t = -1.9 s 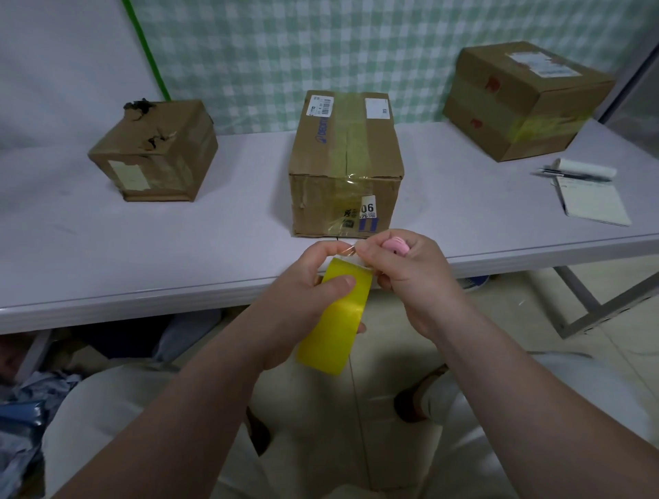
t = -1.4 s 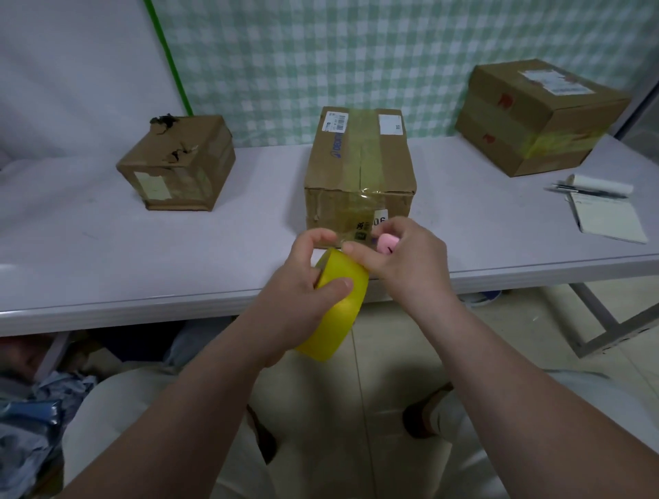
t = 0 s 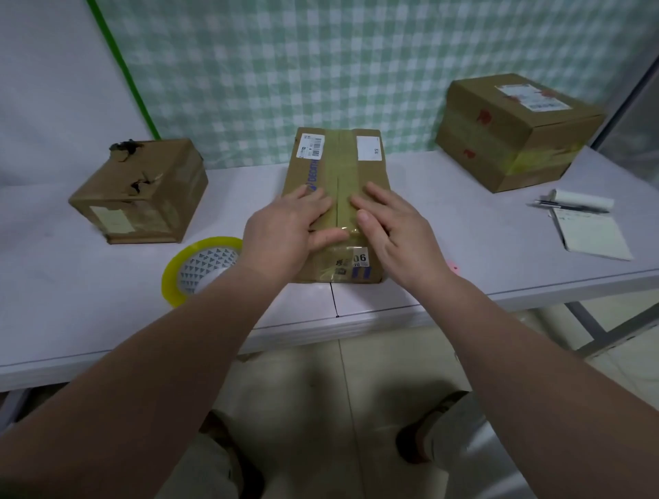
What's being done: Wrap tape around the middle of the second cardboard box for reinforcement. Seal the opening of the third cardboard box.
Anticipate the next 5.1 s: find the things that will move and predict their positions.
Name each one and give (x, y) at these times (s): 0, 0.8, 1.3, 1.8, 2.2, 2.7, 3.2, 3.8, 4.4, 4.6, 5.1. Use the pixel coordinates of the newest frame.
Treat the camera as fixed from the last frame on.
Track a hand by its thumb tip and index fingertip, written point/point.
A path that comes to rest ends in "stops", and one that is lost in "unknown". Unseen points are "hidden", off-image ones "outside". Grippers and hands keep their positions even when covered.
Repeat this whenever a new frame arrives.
long cardboard box with 06 sticker: (336, 204) (336, 204) (339, 204) (350, 163) (414, 138) (440, 138) (449, 140) stops
small torn cardboard box: (140, 191) (140, 191) (140, 191) (140, 191) (140, 191) (140, 191) (140, 191) (146, 198) (195, 189) (277, 173) (352, 242)
left hand: (351, 234)/(331, 206) (370, 236)/(321, 223) (329, 196)/(308, 177) (325, 189)/(322, 185) (400, 138)/(399, 149) (457, 128)/(438, 136) (455, 139)/(437, 138) (217, 164)/(208, 169) (194, 187)/(176, 172) (265, 186)/(250, 162) (379, 254)/(368, 245)
right hand: (360, 214)/(352, 199) (368, 209)/(354, 199) (381, 198)/(367, 218) (376, 153)/(401, 163) (477, 123)/(460, 142) (487, 131)/(478, 130) (492, 137)/(486, 143) (321, 173)/(316, 166) (293, 199)/(288, 191) (316, 178)/(321, 164) (376, 223)/(371, 208)

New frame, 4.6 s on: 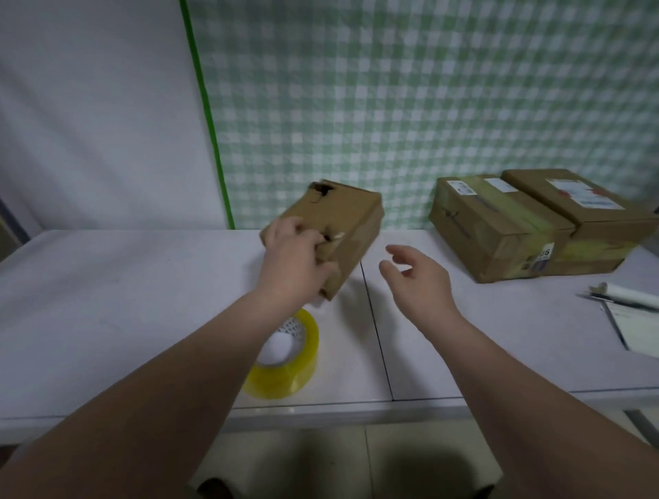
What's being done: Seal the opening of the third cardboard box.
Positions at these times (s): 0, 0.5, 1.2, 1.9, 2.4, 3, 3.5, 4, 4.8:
small torn cardboard box: (324, 237) (394, 312) (395, 317) stops
left hand: (335, 262)/(321, 237) (450, 345)/(434, 331) (429, 342)/(437, 338) (423, 336)/(428, 329) (413, 331)/(420, 330) (412, 329)/(419, 332) (407, 323)/(421, 324) (416, 324)/(425, 330) (422, 327)/(430, 325)
right hand: (383, 259)/(385, 244) (442, 309)/(438, 294) (429, 324)/(440, 320) (429, 328)/(434, 326) (426, 334)/(429, 330) (424, 337)/(419, 330) (426, 331)/(418, 331) (426, 336)/(429, 331) (429, 337)/(420, 333)

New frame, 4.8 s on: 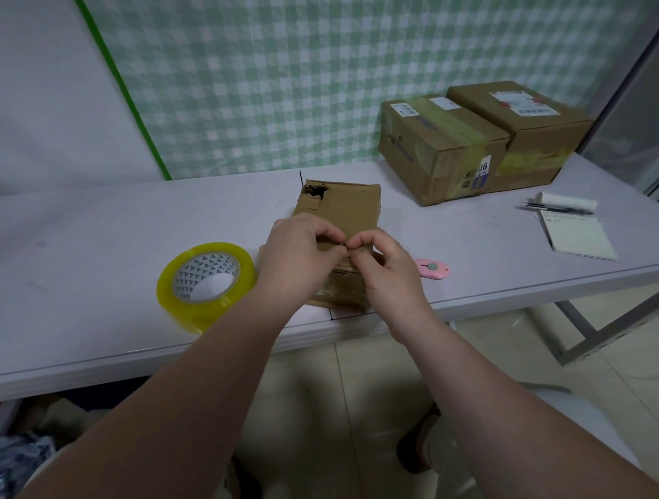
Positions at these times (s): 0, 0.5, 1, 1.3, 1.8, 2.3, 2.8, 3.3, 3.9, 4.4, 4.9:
yellow tape roll: (206, 286) (206, 286) (206, 286) (206, 286) (206, 286) (206, 286) (219, 282) (295, 353) (347, 377) (353, 360) (357, 333)
left hand: (348, 245)/(350, 240) (347, 254)/(358, 233) (347, 277)/(349, 226) (346, 285)/(356, 224) (329, 291)/(339, 221) (255, 272)/(241, 218) (235, 269)/(202, 214) (281, 323)/(269, 272) (318, 316)/(324, 298) (319, 320)/(339, 312) (352, 318)/(337, 284)
right hand: (352, 252)/(342, 249) (354, 248)/(351, 244) (348, 270)/(358, 227) (348, 275)/(371, 222) (339, 273)/(366, 224) (357, 277)/(358, 219) (347, 261)/(338, 226) (293, 336)/(294, 335) (332, 374)/(346, 357) (341, 364)/(367, 360) (360, 351)/(364, 336)

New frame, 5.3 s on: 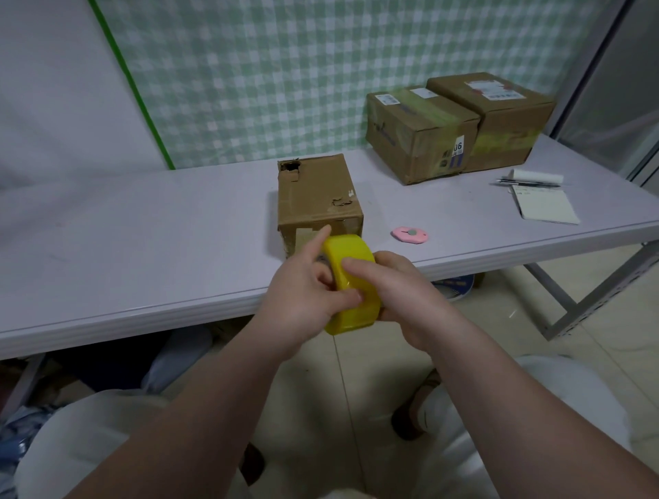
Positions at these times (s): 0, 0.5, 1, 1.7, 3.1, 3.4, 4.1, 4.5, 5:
yellow tape roll: (349, 284) (351, 285) (352, 285) (340, 278) (327, 282) stops
left hand: (360, 296)/(325, 224) (365, 299)/(329, 222) (367, 297)/(328, 218) (335, 269)/(336, 248) (313, 263)/(325, 217) (313, 270)/(321, 223) (311, 263)/(331, 223) (317, 266)/(329, 228) (314, 259)/(325, 224)
right hand: (341, 261)/(343, 269) (351, 278)/(344, 276) (349, 282)/(341, 275) (341, 276)/(335, 273) (318, 281)/(327, 273) (315, 287)/(331, 277) (314, 283)/(324, 274) (324, 283)/(328, 274) (319, 289)/(328, 278)

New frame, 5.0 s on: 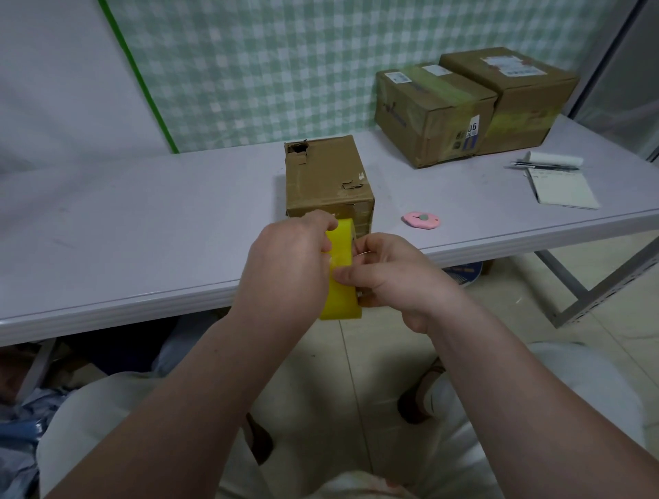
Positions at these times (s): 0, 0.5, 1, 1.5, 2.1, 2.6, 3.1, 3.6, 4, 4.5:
yellow tape roll: (339, 269) (336, 268) (340, 261) (357, 264) (359, 266) (361, 261) (339, 256) (337, 259) (336, 253) (345, 256)
left hand: (325, 245)/(336, 207) (322, 247)/(325, 218) (329, 247)/(310, 205) (363, 279)/(344, 233) (373, 278)/(348, 229) (366, 270)/(350, 215) (327, 236)/(324, 233) (320, 238)/(329, 238) (330, 227)/(330, 232) (330, 214)/(333, 220)
right hand: (330, 275)/(339, 264) (317, 275)/(332, 262) (339, 256)/(339, 253) (349, 249)/(350, 253) (356, 254)/(354, 253) (367, 266)/(356, 256) (336, 258)/(324, 237) (333, 264)/(324, 239) (334, 247)/(323, 231) (337, 267)/(331, 255)

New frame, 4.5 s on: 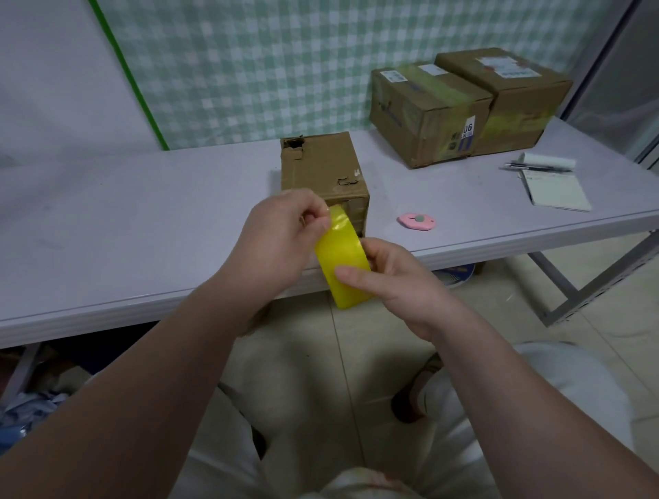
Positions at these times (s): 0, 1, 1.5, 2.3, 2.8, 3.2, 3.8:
yellow tape roll: (342, 259) (371, 264) (382, 258) (392, 271) (372, 273) (369, 273) (367, 278)
left hand: (326, 216)/(329, 223) (327, 154)/(331, 169) (344, 155)/(343, 166) (333, 108)/(336, 120) (346, 140)/(342, 150) (343, 149)/(341, 158) (337, 152)/(331, 156)
right hand: (334, 270)/(328, 258) (369, 232)/(366, 245) (368, 191)/(369, 222) (376, 195)/(389, 219) (362, 218)/(373, 240) (361, 219)/(367, 241) (359, 222)/(363, 245)

